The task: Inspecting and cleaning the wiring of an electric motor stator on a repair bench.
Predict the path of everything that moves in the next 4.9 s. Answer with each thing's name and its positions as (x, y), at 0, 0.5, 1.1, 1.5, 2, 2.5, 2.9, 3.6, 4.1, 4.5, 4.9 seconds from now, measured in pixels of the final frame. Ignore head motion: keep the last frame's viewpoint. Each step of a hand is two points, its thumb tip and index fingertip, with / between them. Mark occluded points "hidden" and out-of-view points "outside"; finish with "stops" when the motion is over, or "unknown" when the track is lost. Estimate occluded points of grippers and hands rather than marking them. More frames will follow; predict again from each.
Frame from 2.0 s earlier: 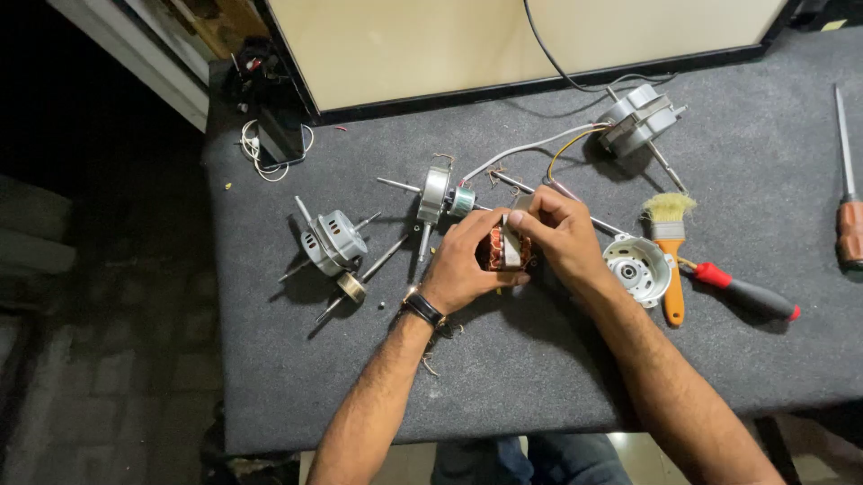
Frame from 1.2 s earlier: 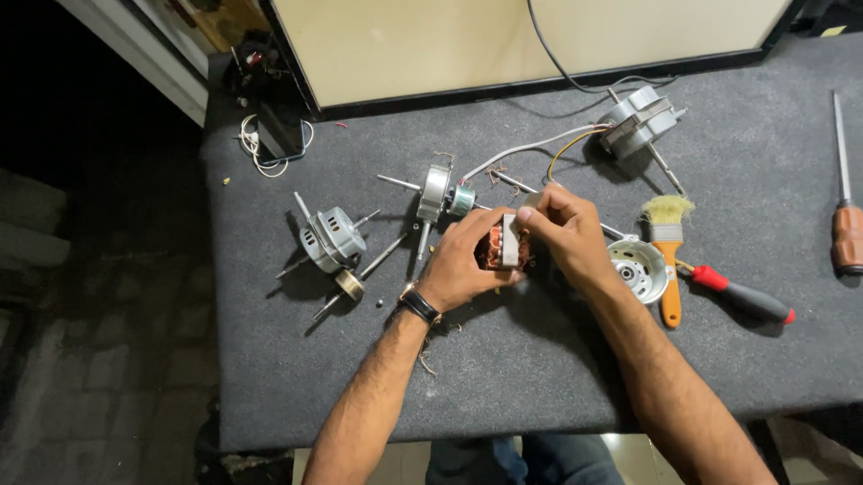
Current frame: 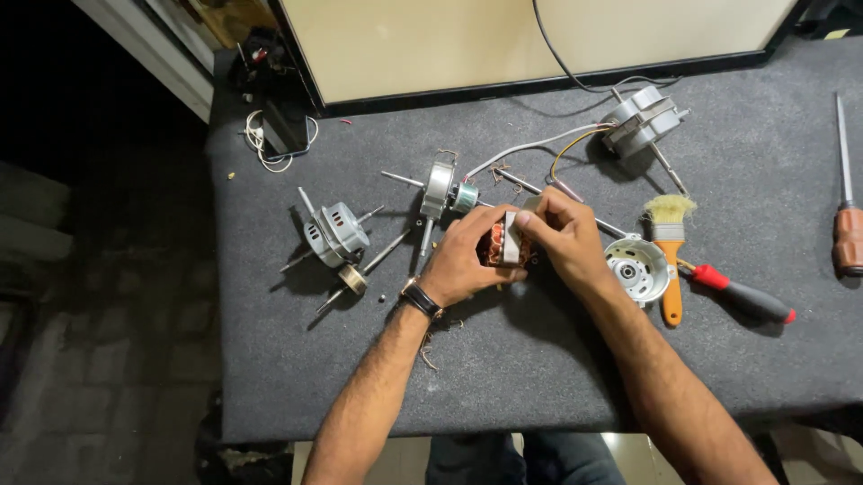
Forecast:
small piece of sandpaper: (531, 205) (531, 212) (530, 207) (527, 222) (529, 213) (528, 220) (528, 218) (527, 227) (528, 220) (527, 221) (533, 206)
right hand: (516, 216)/(535, 230) (520, 221)/(539, 236) (515, 220)/(536, 235) (514, 231)/(540, 247) (514, 224)/(536, 240) (514, 230)/(536, 246) (514, 228)/(538, 244) (513, 238)/(535, 253) (514, 231)/(535, 247) (511, 235)/(535, 250) (519, 223)/(538, 239)

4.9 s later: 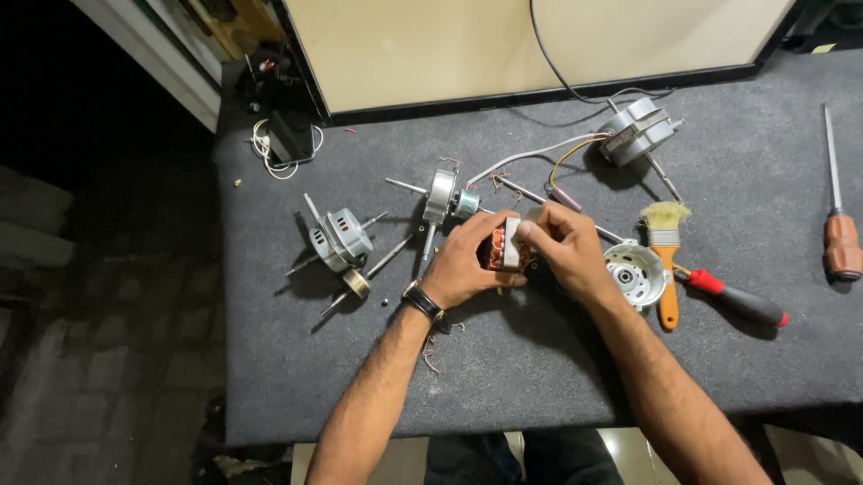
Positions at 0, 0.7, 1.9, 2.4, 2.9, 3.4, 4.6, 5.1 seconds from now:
right hand: (520, 232)/(537, 248) (513, 228)/(530, 242) (516, 227)/(532, 241) (515, 239)/(537, 255) (516, 234)/(537, 251) (518, 222)/(537, 240) (520, 212)/(535, 229) (523, 225)/(536, 240)

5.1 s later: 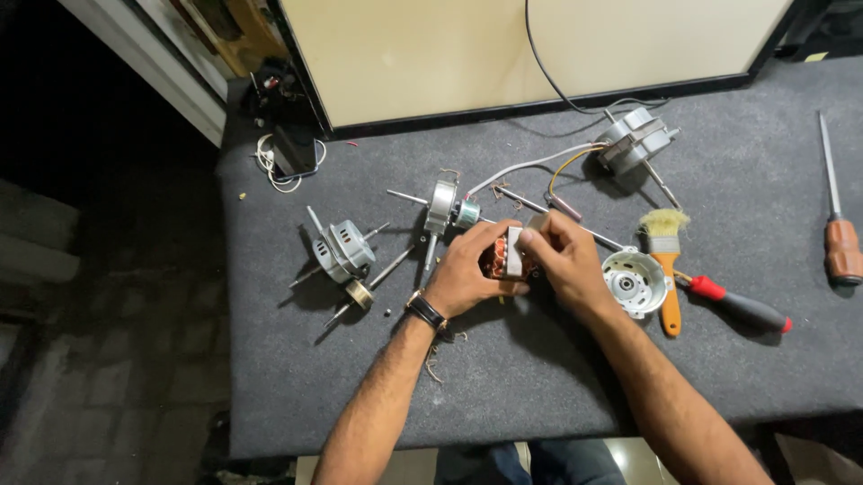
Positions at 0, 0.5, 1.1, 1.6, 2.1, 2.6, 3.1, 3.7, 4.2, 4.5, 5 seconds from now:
small piece of sandpaper: (537, 222) (533, 220) (534, 218) (535, 217) (536, 228) (538, 214) (534, 235) (533, 232) (536, 222) (534, 225) (531, 240)
right hand: (523, 232)/(536, 246) (520, 228)/(533, 242) (521, 225)/(534, 239) (526, 223)/(538, 238) (521, 237)/(538, 248) (526, 223)/(538, 239) (516, 246)/(537, 260) (518, 242)/(532, 256) (522, 231)/(536, 245) (521, 233)/(535, 248) (516, 248)/(528, 262)

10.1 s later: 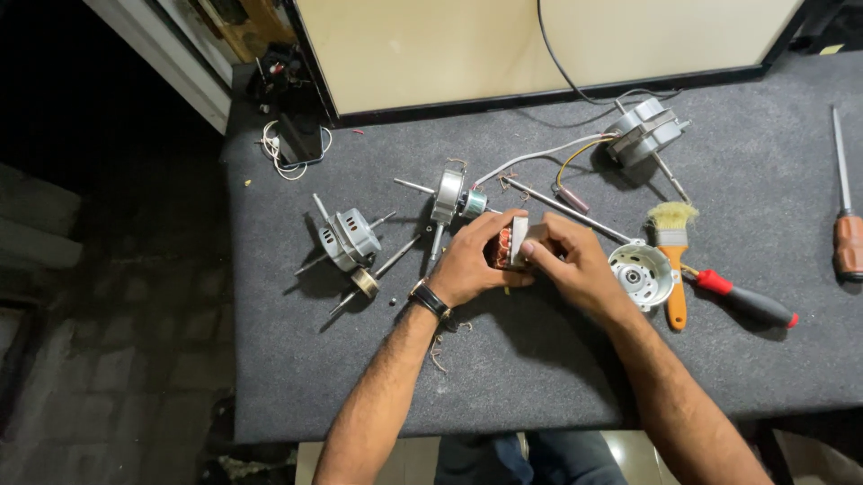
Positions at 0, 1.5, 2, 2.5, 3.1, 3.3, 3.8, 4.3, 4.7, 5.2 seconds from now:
small piece of sandpaper: (537, 232) (535, 234) (535, 229) (538, 229) (539, 224) (533, 237) (542, 216) (542, 214) (547, 212) (549, 208)
right hand: (520, 242)/(536, 254) (522, 244)/(531, 254) (521, 239)/(536, 252) (525, 236)/(536, 249) (523, 234)/(535, 247) (519, 249)/(532, 261) (529, 226)/(538, 240) (525, 225)/(537, 236) (530, 221)/(541, 232) (532, 214)/(541, 225)

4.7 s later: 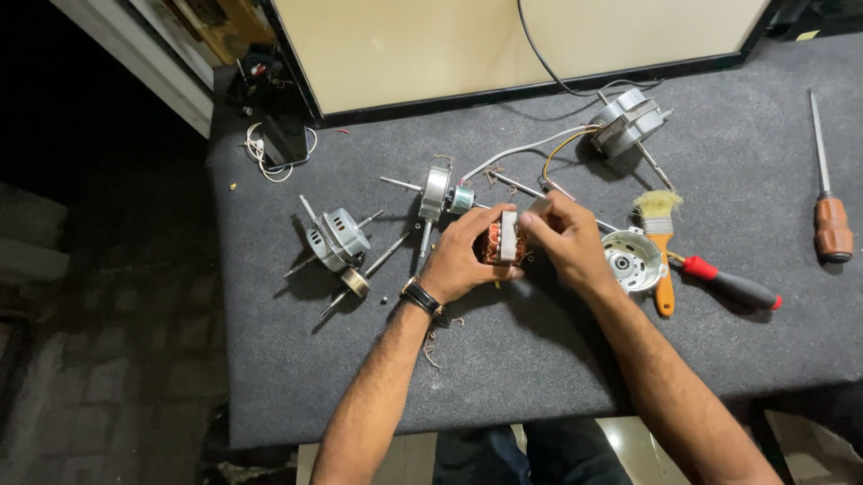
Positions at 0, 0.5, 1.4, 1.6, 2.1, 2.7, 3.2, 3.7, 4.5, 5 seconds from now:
copper-wound motor stator: (506, 238) (508, 240) (507, 239) (507, 241) (508, 240) (507, 240) (502, 239) (489, 249) stops
small piece of sandpaper: (535, 206) (537, 202) (537, 206) (538, 199) (535, 207) (537, 240) (566, 203) (557, 207) (551, 207) (547, 208)
left hand: (524, 279)/(515, 205) (524, 279)/(515, 207) (525, 276)/(517, 204) (523, 278)/(516, 205) (526, 280)/(517, 206) (525, 280)/(516, 207) (514, 254)/(510, 216) (477, 207)/(484, 223) (478, 209)/(479, 228) (466, 202)/(476, 219)
right hand: (519, 215)/(531, 226) (521, 209)/(530, 219) (522, 214)/(530, 225) (521, 205)/(529, 217) (521, 215)/(528, 220) (517, 247)/(529, 255) (552, 205)/(555, 219) (542, 211)/(548, 225) (537, 209)/(539, 225) (536, 210)/(537, 216)

